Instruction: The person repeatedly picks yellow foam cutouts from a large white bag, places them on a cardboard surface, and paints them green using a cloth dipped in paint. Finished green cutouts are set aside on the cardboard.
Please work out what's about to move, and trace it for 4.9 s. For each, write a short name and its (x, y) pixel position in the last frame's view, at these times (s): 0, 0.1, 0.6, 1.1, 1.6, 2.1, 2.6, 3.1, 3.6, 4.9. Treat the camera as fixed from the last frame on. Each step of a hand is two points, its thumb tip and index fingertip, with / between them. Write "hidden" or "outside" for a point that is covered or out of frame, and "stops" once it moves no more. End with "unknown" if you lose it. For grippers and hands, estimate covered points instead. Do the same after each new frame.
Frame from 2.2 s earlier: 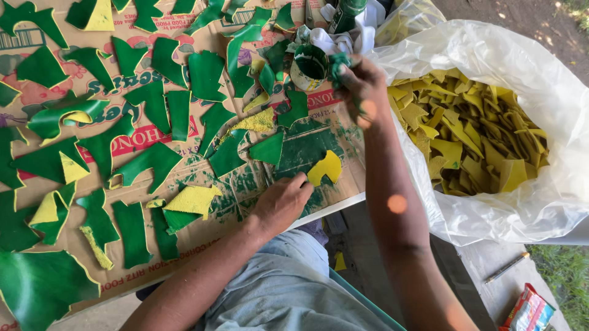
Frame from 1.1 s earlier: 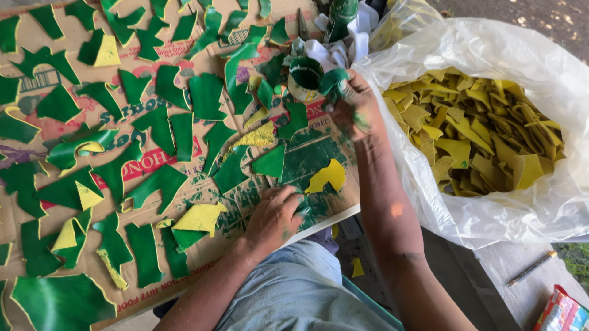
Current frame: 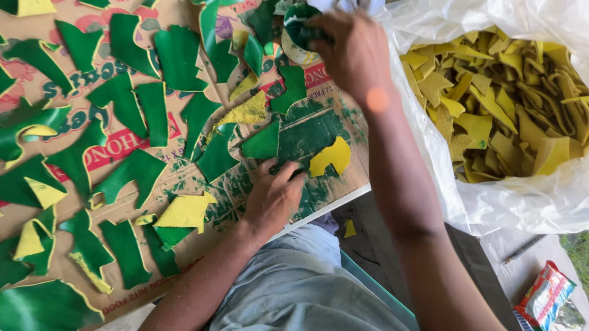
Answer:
green paint-soaked cloth: (309, 33) (319, 95) (337, 150) (322, 164) (350, 140) (358, 162) (348, 162) (315, 186) (312, 184) (362, 160)
rounded notched foam cutout: (332, 156) (332, 156) (321, 162) (317, 165) (328, 164) (328, 161) (328, 161) (326, 154) (326, 155) (327, 164)
left hand: (299, 188)/(307, 176) (299, 188)/(303, 181) (308, 196)/(311, 187) (307, 194)/(306, 184) (303, 194)/(303, 191) (304, 195)/(304, 188) (304, 194)/(306, 185) (298, 193)/(294, 183) stops
right hand: (315, 49)/(314, 33) (322, 104)/(319, 86) (336, 158)/(336, 147) (327, 172)/(324, 162) (343, 144)/(340, 134) (352, 164)/(350, 155) (351, 163)/(349, 154) (326, 196)/(318, 186) (332, 183)/(324, 174) (352, 171)/(349, 163)

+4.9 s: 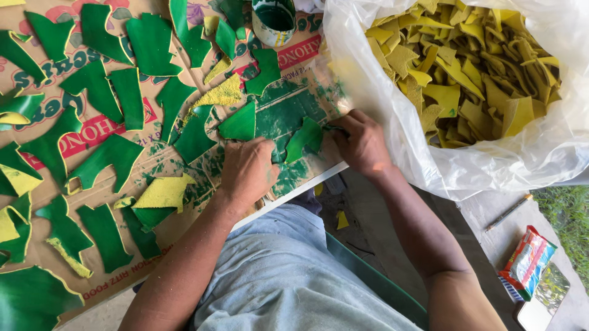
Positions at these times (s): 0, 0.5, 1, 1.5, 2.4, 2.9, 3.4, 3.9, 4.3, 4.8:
green paint-soaked cloth: (335, 130) (326, 115) (308, 136) (291, 157) (330, 118) (328, 115) (311, 129) (327, 110) (339, 96) (353, 79)
rounded notched foam cutout: (305, 139) (306, 140) (292, 146) (304, 131) (298, 139) (252, 177) (224, 198) hidden hidden hidden
left hand: (272, 164)/(270, 156) (272, 164)/(272, 155) (273, 163)/(271, 157) (273, 164)/(270, 156) (272, 174)/(267, 171) (224, 219)/(218, 203) (232, 215)/(224, 184) (464, 72)/(474, 66) (501, 46)/(500, 53) (393, 105)/(399, 94)
right hand: (327, 141)/(322, 133) (316, 126)/(313, 119) (307, 144)/(300, 140) (301, 162)/(296, 153) (329, 119)/(330, 116) (328, 116)/(333, 116) (307, 134)/(307, 127) (313, 137)/(313, 124) (313, 137)/(310, 119) (359, 87)/(354, 84)

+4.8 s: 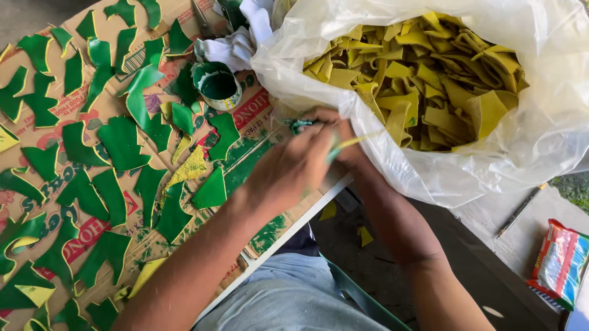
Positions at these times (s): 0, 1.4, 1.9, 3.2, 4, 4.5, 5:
green paint-soaked cloth: (302, 126) (306, 202) (287, 165) (263, 168) (267, 139) (257, 161) (283, 123)
pointed wedge foam cutout: (354, 141) (288, 188) (276, 186) (273, 190) stops
left hand: (321, 157)/(322, 147) (267, 177)/(268, 163) (291, 205)/(276, 185) (272, 206)/(267, 192) (268, 209)/(262, 193) stops
right hand: (309, 132)/(304, 131) (304, 195)/(303, 190) (292, 162)/(289, 157) (263, 164)/(262, 159) (264, 147)/(268, 148) (258, 160)/(258, 151) (284, 122)/(282, 120)

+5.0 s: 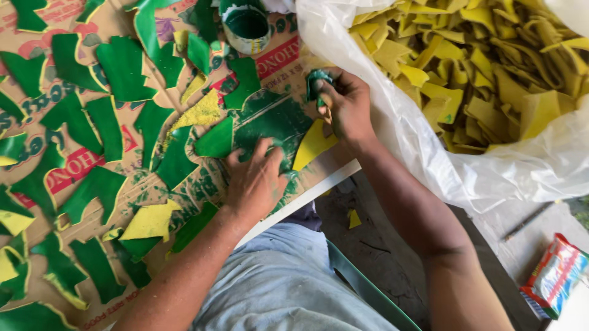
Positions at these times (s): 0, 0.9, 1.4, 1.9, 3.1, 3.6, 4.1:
green paint-soaked cloth: (318, 84) (306, 107) (278, 118) (312, 100) (258, 111) (262, 164) (262, 157)
pointed wedge foam cutout: (315, 143) (315, 143) (315, 143) (297, 168) (223, 147) (244, 149) (241, 149)
left hand: (286, 176)/(281, 157) (290, 192)/(291, 183) (286, 195)/(286, 193) (281, 179)/(286, 170) (246, 178)/(234, 158) (254, 181)/(242, 162) (254, 180)/(244, 166)
right hand: (319, 82)/(317, 79) (304, 103)/(302, 100) (277, 121)/(277, 116) (314, 103)/(308, 98) (268, 114)/(258, 108) (275, 160)/(269, 153) (270, 166)/(261, 158)

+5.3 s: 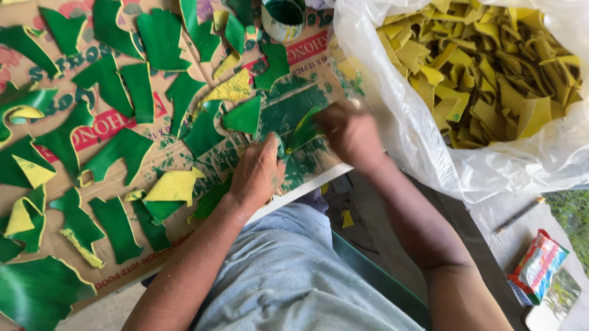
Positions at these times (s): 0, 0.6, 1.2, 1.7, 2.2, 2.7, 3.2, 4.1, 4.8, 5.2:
green paint-soaked cloth: hidden hidden hidden hidden (309, 129) (328, 112) (327, 116) (332, 107) (323, 114) (315, 111)
pointed wedge foam cutout: (305, 131) (293, 136) (311, 114) (308, 123) (296, 126) (306, 123) (305, 125) (307, 125) (302, 125) (299, 127)
right hand: (319, 126)/(315, 119) (308, 121)/(301, 114) (301, 129)/(295, 122) (332, 129)/(327, 112) (318, 125)/(307, 119) (338, 106)/(328, 94) (337, 113)/(325, 89) (341, 108)/(335, 102) (326, 121)/(323, 101) (322, 118)/(314, 104)

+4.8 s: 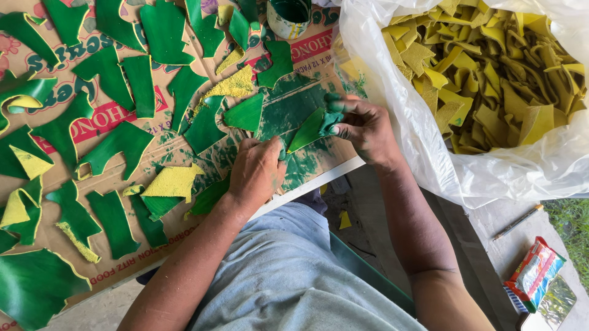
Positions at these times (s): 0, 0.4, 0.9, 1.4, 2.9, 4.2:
green paint-soaked cloth: (331, 120) (324, 117) (292, 150) (292, 148) (341, 125) (361, 113)
pointed wedge foam cutout: (308, 130) (306, 132) (313, 120) (312, 119) (303, 102) (296, 94)
left hand: (281, 160)/(278, 154) (282, 159)/(277, 151) (281, 159)/(277, 151) (282, 159)/(278, 153) (288, 128)/(285, 96) (480, 73)/(476, 57)
right hand: (334, 128)/(332, 107) (330, 124)/(323, 110) (299, 156)/(291, 143) (310, 143)/(297, 131) (347, 130)/(347, 122) (369, 111)/(365, 101)

